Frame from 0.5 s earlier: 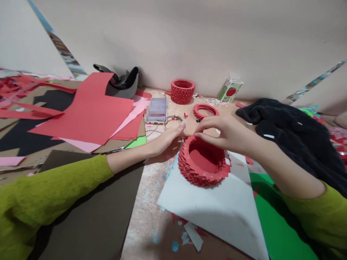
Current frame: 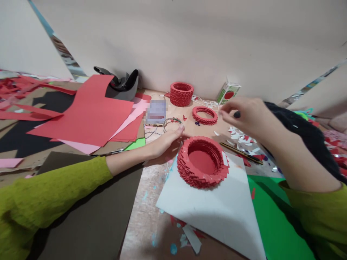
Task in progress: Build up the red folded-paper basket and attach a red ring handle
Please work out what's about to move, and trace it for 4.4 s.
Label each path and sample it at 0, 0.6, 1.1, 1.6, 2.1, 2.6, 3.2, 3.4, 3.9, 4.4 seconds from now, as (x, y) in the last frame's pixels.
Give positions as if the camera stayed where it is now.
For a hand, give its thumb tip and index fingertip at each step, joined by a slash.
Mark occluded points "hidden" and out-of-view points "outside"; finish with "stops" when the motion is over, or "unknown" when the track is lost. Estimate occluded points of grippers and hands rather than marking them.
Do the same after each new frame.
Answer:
red folded-paper basket: (202, 162) (202, 162) (198, 154) (202, 155) stops
left hand: (186, 125)/(200, 140) (187, 125)/(200, 136) (184, 122)/(202, 131) (185, 123)/(204, 130) (184, 123)/(201, 132) (186, 125)/(200, 132) (186, 125)/(201, 133) (185, 124)/(200, 134) (185, 124)/(201, 134) (187, 124)/(204, 134)
right hand: (222, 113)/(221, 117) (215, 136)/(223, 138) (200, 136)/(196, 135) (201, 139)/(190, 143) (202, 128)/(195, 131) (203, 132)/(200, 134) (204, 133)/(202, 139) (204, 133)/(201, 137) (204, 132)/(202, 136) (201, 134)/(201, 135)

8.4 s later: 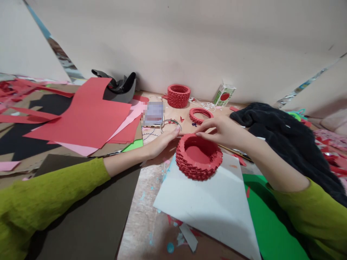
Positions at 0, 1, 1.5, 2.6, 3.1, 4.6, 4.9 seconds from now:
left hand: (182, 127)/(197, 136) (182, 127)/(198, 136) (182, 127)/(197, 137) (182, 127)/(198, 138) (183, 182)/(198, 133) (185, 180)/(200, 137) (185, 181)/(200, 138)

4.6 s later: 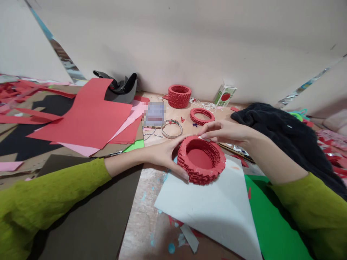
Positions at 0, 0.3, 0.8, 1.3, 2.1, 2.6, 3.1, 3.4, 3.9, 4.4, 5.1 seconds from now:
small white paper scrap: hidden hidden hidden hidden hidden hidden hidden (242, 122) (247, 127) hidden hidden
left hand: (186, 180)/(200, 137) (186, 182)/(201, 139) (188, 181)/(201, 138) (188, 181)/(200, 138) (190, 181)/(200, 136) (190, 180)/(199, 136) (189, 182)/(200, 137) (188, 181)/(200, 136) (189, 181)/(200, 137) (188, 180)/(199, 133) (181, 112)/(186, 108)
right hand: (201, 138)/(201, 137) (200, 138)/(199, 139) (200, 139)/(198, 141) (198, 139)/(198, 140) (199, 134)/(198, 139) (205, 131)/(203, 135) unknown

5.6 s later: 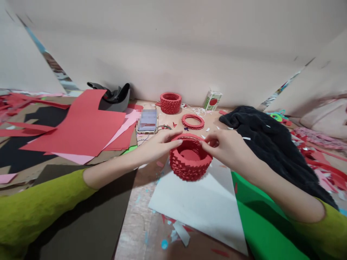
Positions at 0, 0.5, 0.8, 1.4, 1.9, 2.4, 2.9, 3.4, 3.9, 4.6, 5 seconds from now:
flat red paper ring: (191, 149) (191, 151) (190, 151) (190, 151) (191, 152) (192, 152) (191, 152) (194, 155) (194, 154) (192, 155) (191, 156)
left hand: (186, 140)/(188, 134) (187, 142)/(185, 131) (185, 144)/(185, 133) (184, 144)/(186, 134) (182, 144)/(189, 134) (183, 145)/(191, 138) (178, 149)/(191, 144) (194, 147)/(199, 137) (191, 168)/(199, 161) (193, 153)/(195, 143) (195, 149)/(197, 136)
right hand: (204, 142)/(207, 150) (204, 144)/(210, 152) (204, 144)/(212, 153) (204, 145)/(212, 154) (204, 144)/(211, 153) (198, 143)/(208, 147) (194, 141)/(190, 143) (206, 160)/(194, 150) (210, 168)/(198, 156) (184, 143)/(180, 130) (188, 136)/(180, 127)

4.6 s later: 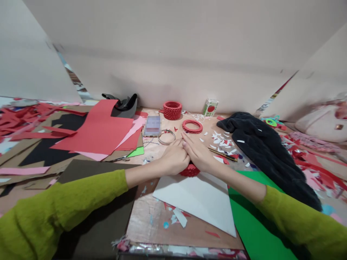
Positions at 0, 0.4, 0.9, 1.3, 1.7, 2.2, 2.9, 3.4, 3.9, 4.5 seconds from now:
white tape strip: hidden hidden hidden hidden hidden hidden (174, 132) (181, 122) (183, 125) (182, 126)
left hand: (191, 152)/(193, 144) (192, 149)/(194, 138) (166, 146)/(168, 147) (172, 142)/(176, 143) (183, 147)/(190, 143) (184, 140)/(188, 140) (172, 134)/(172, 135) (183, 131)/(184, 127) (184, 134)/(186, 135) (180, 131)/(184, 131)
right hand: (183, 143)/(180, 133) (186, 137)/(180, 130) (188, 144)/(184, 142) (186, 145)/(178, 140) (187, 146)/(181, 146) (189, 146)/(184, 145) (186, 143)/(184, 144) (187, 125)/(179, 120) (189, 125)/(187, 113) (190, 124)/(188, 127)

